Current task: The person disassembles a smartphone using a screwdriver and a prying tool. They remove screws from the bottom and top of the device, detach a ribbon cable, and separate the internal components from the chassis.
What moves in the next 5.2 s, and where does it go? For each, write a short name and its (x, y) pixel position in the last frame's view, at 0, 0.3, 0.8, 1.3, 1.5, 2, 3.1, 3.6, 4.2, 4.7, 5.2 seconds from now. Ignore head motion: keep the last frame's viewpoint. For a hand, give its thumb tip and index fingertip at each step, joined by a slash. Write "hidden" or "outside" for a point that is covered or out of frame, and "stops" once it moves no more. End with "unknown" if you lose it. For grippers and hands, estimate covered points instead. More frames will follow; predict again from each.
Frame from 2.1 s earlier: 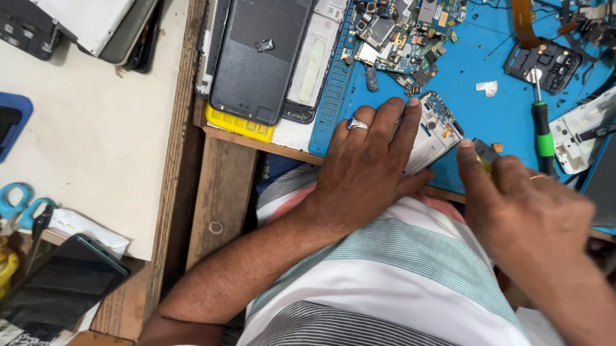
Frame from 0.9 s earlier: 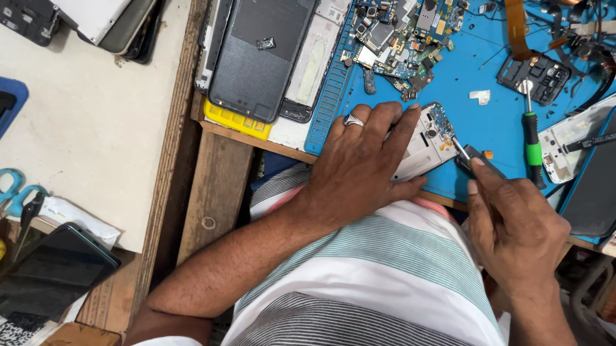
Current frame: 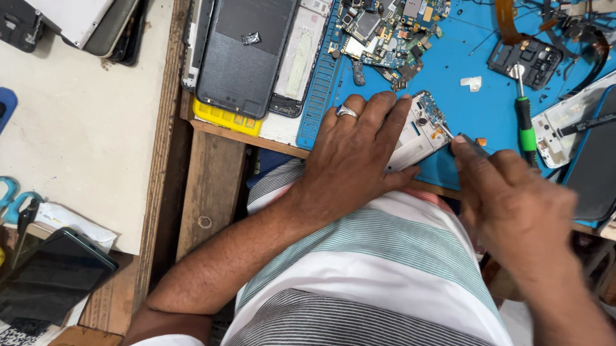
silver phone chassis: (412, 137) (410, 142) (405, 142) (413, 146) (426, 157) (421, 174) (451, 168) (453, 154) (464, 144) (376, 86) (347, 156)
yellow screwdriver: (452, 140) (450, 140) (435, 139) (540, 133) (516, 132) (507, 160) hidden hidden hidden hidden (497, 149)
small blue circuit board: (431, 109) (431, 109) (408, 82) (412, 77) (412, 77) (418, 69) (406, 42) (420, 50) hidden hidden hidden
left hand: (415, 177)/(405, 102) (414, 178)/(407, 103) (413, 181)/(402, 104) (417, 192)/(408, 111) (426, 200)/(432, 120) (400, 101)/(424, 74) (398, 22)/(401, 4) (422, 71)/(425, 39) (405, 118)/(412, 91) (290, 53)/(295, 48) (369, 101)/(337, 3)
right hand: (463, 172)/(460, 145) (456, 164)/(452, 143) (437, 147)/(442, 134) (527, 157)/(518, 134) (492, 152)/(497, 138) (495, 175)/(494, 180) (548, 169)/(523, 174) (550, 170)/(531, 171) (546, 169)/(523, 166) (568, 176)/(554, 164) (456, 185)/(481, 161)

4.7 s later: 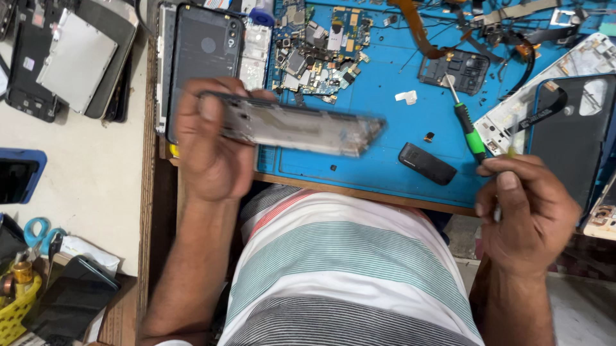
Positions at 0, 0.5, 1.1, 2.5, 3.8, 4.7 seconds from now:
silver phone chassis: (294, 125) (283, 185) (304, 148) (259, 134) (288, 126) (359, 118)
yellow screwdriver: hidden (437, 161) (431, 135) (426, 126) (382, 93) (396, 157)
left hand: (210, 114)/(223, 107) (291, 138)/(252, 68) (305, 157)/(305, 125) (248, 140)/(252, 103) (271, 141)/(242, 85) (327, 146)/(328, 93)
right hand: (508, 177)/(495, 167) (411, 196)/(429, 171) (424, 148)/(431, 149) (421, 139)/(446, 118) (412, 114)/(411, 106) (394, 134)/(395, 135)

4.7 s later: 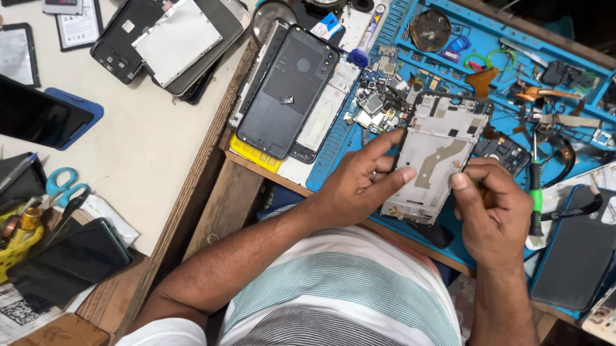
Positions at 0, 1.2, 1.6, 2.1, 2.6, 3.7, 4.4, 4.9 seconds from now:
silver phone chassis: (435, 159) (395, 151) (413, 165) (426, 166) (412, 185) (413, 176) (410, 176) (408, 169)
yellow screwdriver: (487, 197) (441, 215) (441, 215) (441, 215) (441, 215) (441, 215) (441, 215) hidden
black plastic inner cover: (502, 152) (500, 158) (482, 196) (450, 196) (439, 190) (441, 192) (449, 177) (448, 176)
left hand: (409, 174)/(416, 131) (379, 160)/(385, 128) (397, 177)/(406, 130) (423, 205)/(433, 180) (422, 198)/(412, 193) (425, 218)/(423, 168) (414, 179)/(412, 177) (419, 186)/(412, 185)
right hand: (458, 181)/(456, 182) (507, 172)/(513, 167) (501, 185)/(496, 187) (459, 196)/(469, 186) (452, 194)/(456, 183) (450, 195)/(454, 199) (460, 197)/(512, 156) (458, 189)/(490, 171)

